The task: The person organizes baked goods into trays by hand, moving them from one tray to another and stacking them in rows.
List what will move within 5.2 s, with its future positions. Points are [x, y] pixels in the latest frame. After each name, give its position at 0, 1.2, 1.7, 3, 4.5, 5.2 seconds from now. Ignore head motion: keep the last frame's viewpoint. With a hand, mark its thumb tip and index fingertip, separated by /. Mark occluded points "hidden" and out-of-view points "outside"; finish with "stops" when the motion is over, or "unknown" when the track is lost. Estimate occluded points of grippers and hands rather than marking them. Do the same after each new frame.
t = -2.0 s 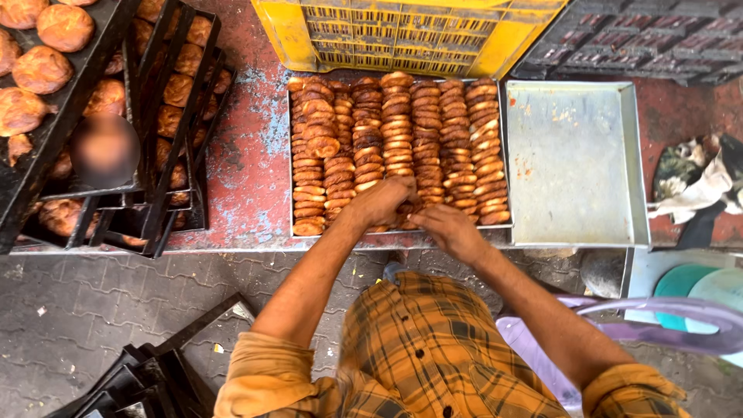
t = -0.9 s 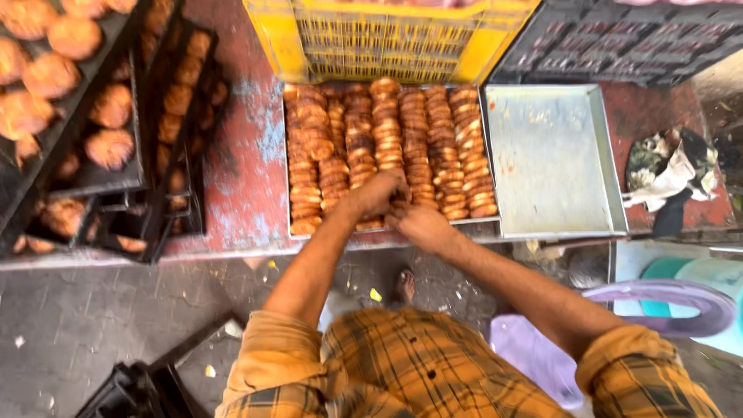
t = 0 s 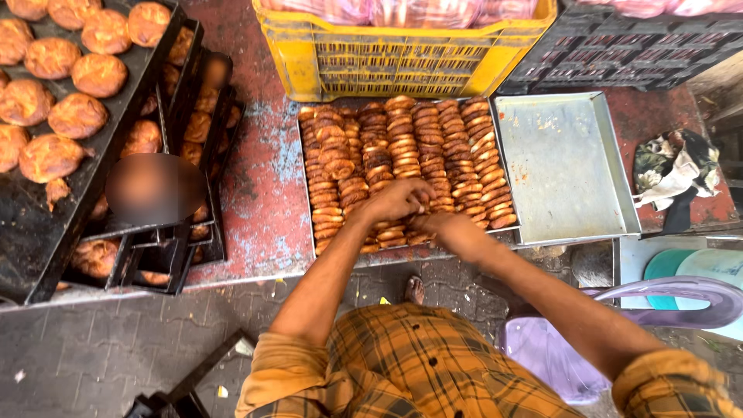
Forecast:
round golden-brown bun: hidden outside outside [33, 69] [436, 93] [417, 102]
left hand: [417, 207]/[433, 196] [378, 240]/[367, 220] outside outside [427, 140]/[421, 112] [431, 133]/[424, 111]
right hand: [430, 236]/[414, 222] [444, 183]/[448, 170] [126, 135]/[118, 122] [36, 77]/[22, 41] [444, 96]/[437, 84] [429, 102]/[418, 96]

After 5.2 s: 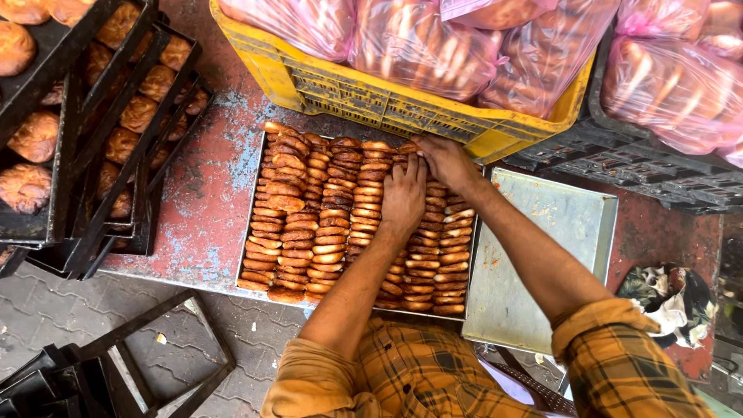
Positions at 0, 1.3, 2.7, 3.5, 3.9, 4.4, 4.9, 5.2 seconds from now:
round golden-brown bun: outside outside outside outside outside outside outside [35, 108]
left hand: [414, 186]/[414, 160] [405, 198]/[407, 182] outside outside outside outside outside outside
right hand: [422, 153]/[413, 141] [418, 158]/[415, 134] [2, 109]/outside outside outside outside outside [23, 110]/[26, 75]

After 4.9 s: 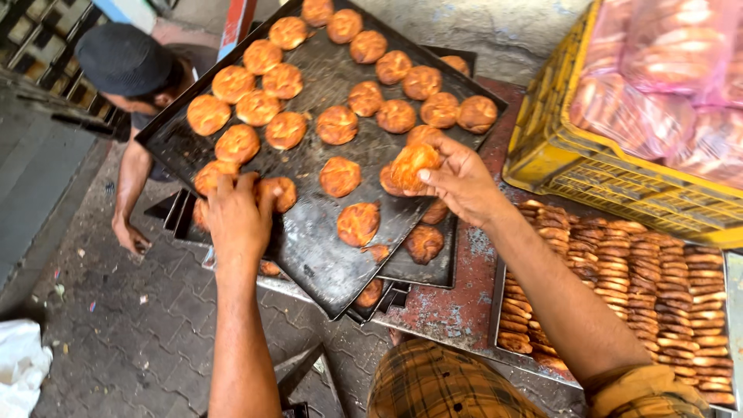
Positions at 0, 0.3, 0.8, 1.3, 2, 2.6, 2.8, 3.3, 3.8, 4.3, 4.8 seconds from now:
round golden-brown bun: [416, 167] [467, 193] [711, 306] [714, 365] [684, 409] [673, 408] [661, 398] hidden hidden hidden hidden
round golden-brown bun: [275, 194] [302, 212] [621, 300] [616, 300] [605, 304] stops
left hand: [279, 194]/[256, 178] [321, 207]/[287, 196] [636, 312]/[631, 295] [658, 344]/[659, 329] [658, 403]/[662, 392] [657, 405]/[667, 396] [657, 403]/[663, 395] [648, 385]/[655, 385] [672, 392]/[680, 382] [650, 398]/[665, 386] [657, 412]/[652, 392]
right hand: [422, 172]/[414, 145] [480, 196]/[475, 170] [725, 315]/[733, 299] [733, 382]/[732, 356] outside outside outside/[683, 415] [656, 407]/[652, 403] [656, 415]/[656, 414] [656, 413]/[649, 407] [673, 409]/[667, 400]

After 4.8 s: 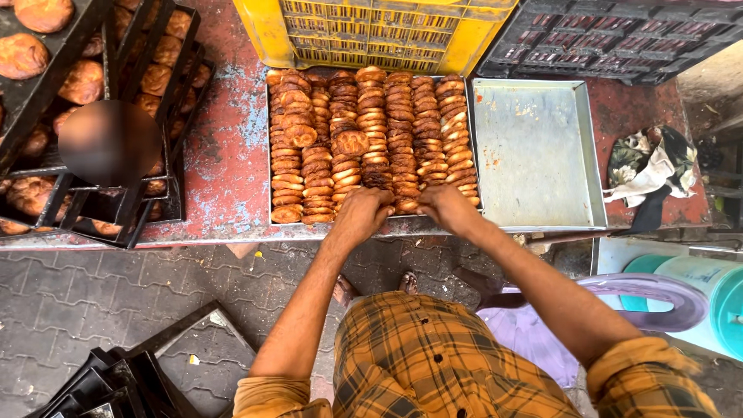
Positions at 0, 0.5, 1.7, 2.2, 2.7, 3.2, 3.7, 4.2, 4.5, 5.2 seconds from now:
round golden-brown bun: outside outside outside outside outside outside [470, 61] [465, 53] [450, 49] [431, 46]
left hand: [392, 211]/[391, 199] [401, 213]/[396, 206] [142, 172]/[136, 153] outside outside [89, 60]/[88, 39] [387, 89]/[389, 77] [427, 104]/[421, 74] [425, 103]/[418, 81] [428, 99]/[419, 82]
right hand: [420, 209]/[419, 204] [420, 206]/[420, 201] [250, 116]/[247, 108] outside [35, 8]/outside outside [469, 63]/[468, 56] [465, 62]/[466, 51] [453, 61]/[452, 49] [437, 59]/[433, 50]

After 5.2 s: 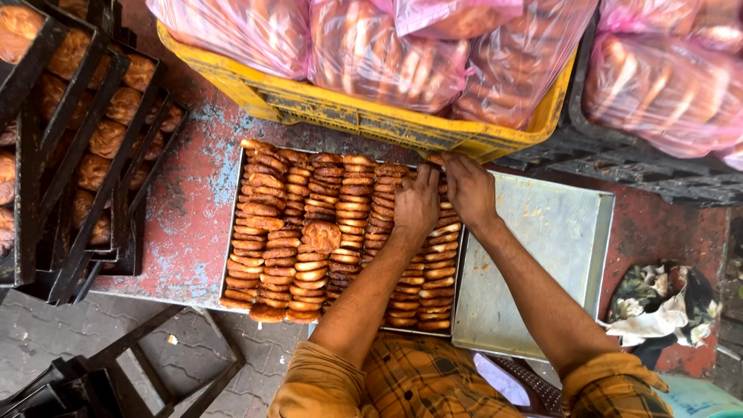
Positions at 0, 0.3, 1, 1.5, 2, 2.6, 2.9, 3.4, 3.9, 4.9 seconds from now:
left hand: [431, 195]/[425, 174] [434, 193]/[424, 177] [432, 205]/[424, 172] [427, 210]/[430, 190] [424, 210]/[427, 190] [425, 212]/[427, 189] [424, 213]/[428, 190] [397, 242]/[403, 229] [291, 282]/[296, 261] outside
right hand: [446, 169]/[444, 156] [444, 167]/[441, 154] [438, 168]/[435, 155] [439, 169]/[432, 159] [444, 172]/[435, 155] [438, 175]/[436, 168] [436, 175]/[436, 170] [477, 238]/[483, 231] [405, 227]/[412, 217] [22, 27]/outside

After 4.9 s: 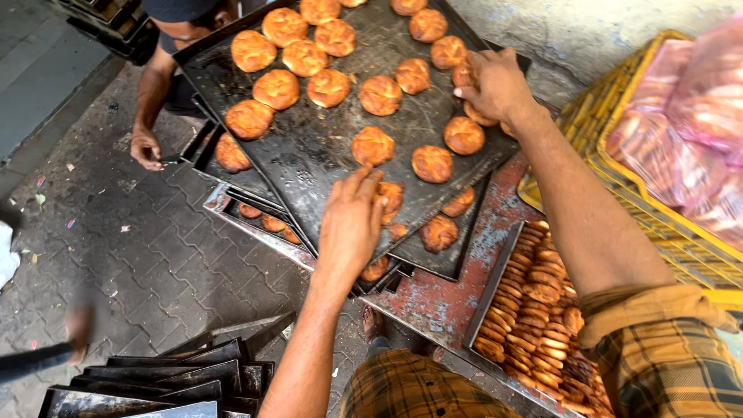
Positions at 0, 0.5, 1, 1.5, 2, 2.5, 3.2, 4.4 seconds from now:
round golden-brown bun: [468, 75] [484, 107] [498, 148] [686, 347] outside outside hidden hidden
left hand: [383, 200]/[375, 170] [326, 117]/[314, 93] [338, 105]/[311, 83] [557, 259]/[555, 234] outside outside [642, 415]/[662, 417] outside
right hand: [461, 92]/[468, 54] [486, 99]/[487, 83] [504, 149]/[502, 130] [671, 350]/[692, 328] outside outside outside outside

